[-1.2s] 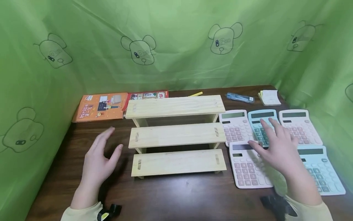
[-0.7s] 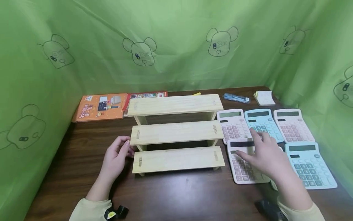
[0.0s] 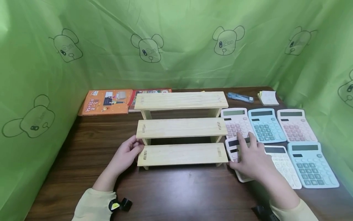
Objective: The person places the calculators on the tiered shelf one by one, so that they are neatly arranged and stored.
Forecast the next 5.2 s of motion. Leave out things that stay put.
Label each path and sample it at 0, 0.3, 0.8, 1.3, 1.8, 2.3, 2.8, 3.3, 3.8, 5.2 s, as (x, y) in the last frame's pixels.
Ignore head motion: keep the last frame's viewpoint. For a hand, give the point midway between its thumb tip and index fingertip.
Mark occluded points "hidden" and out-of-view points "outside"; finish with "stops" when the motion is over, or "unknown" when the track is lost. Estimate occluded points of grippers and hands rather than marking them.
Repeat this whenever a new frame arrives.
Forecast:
pale pink calculator: (246, 159) (248, 152) (238, 120) (199, 97) (183, 96) (181, 96) (173, 90) (163, 88) stops
left hand: (142, 144) (143, 144) (143, 145) (143, 145) (143, 145) (144, 144) (145, 139) stops
right hand: (233, 148) (241, 139) (231, 107) (192, 89) (175, 96) (181, 106) (174, 100) (163, 98) (160, 98) (195, 106)

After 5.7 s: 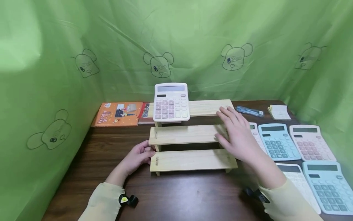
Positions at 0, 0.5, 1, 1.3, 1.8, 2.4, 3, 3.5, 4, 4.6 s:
right hand: (216, 124) (220, 125) (227, 123) (237, 119) (241, 126) (236, 131) (233, 132) (236, 129) (234, 130) (237, 129)

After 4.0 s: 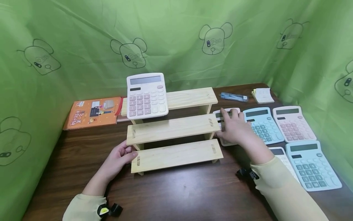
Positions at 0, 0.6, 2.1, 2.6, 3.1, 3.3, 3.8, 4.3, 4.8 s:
pale pink calculator: (231, 127) (229, 126) (225, 121) (232, 109) (231, 102) (227, 103) (219, 100) (210, 96) (202, 94)
right hand: (219, 120) (221, 119) (222, 117) (230, 106) (229, 101) (224, 104) (215, 101) (204, 99) (198, 102)

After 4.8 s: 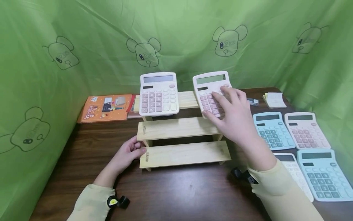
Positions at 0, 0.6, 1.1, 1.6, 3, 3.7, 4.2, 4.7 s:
pale pink calculator: (215, 95) (206, 94) (203, 93) stops
right hand: (209, 103) (207, 105) (206, 106) (207, 105) (220, 102) (252, 113) (257, 119) (260, 122)

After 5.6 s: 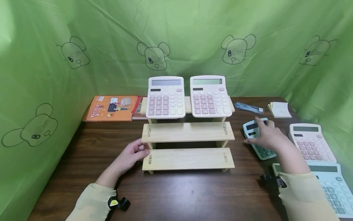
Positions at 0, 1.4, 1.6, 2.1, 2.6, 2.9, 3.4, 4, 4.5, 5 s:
light blue calculator: (262, 139) (245, 149) (234, 149) (216, 143) (208, 142) (205, 142) (203, 141) (199, 138) (190, 133) (181, 130)
right hand: (251, 127) (235, 144) (227, 146) (209, 144) (204, 143) (204, 147) (205, 147) (205, 147) (203, 147) (193, 146)

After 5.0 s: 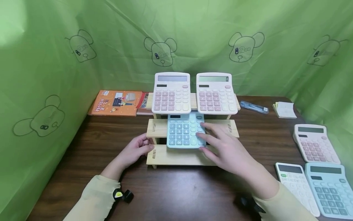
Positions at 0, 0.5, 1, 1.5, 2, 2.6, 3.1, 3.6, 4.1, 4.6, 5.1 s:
light blue calculator: (186, 126) (177, 124) (173, 124) stops
slim white calculator: (297, 188) (297, 188) (297, 188) (297, 188) (297, 188) (297, 188) (295, 189) (289, 189) (284, 186) (270, 164) (240, 149)
right hand: (198, 143) (188, 139) (183, 137) (198, 141) (235, 150) (279, 166) (285, 177) (277, 176) (273, 174) (262, 156) (234, 147)

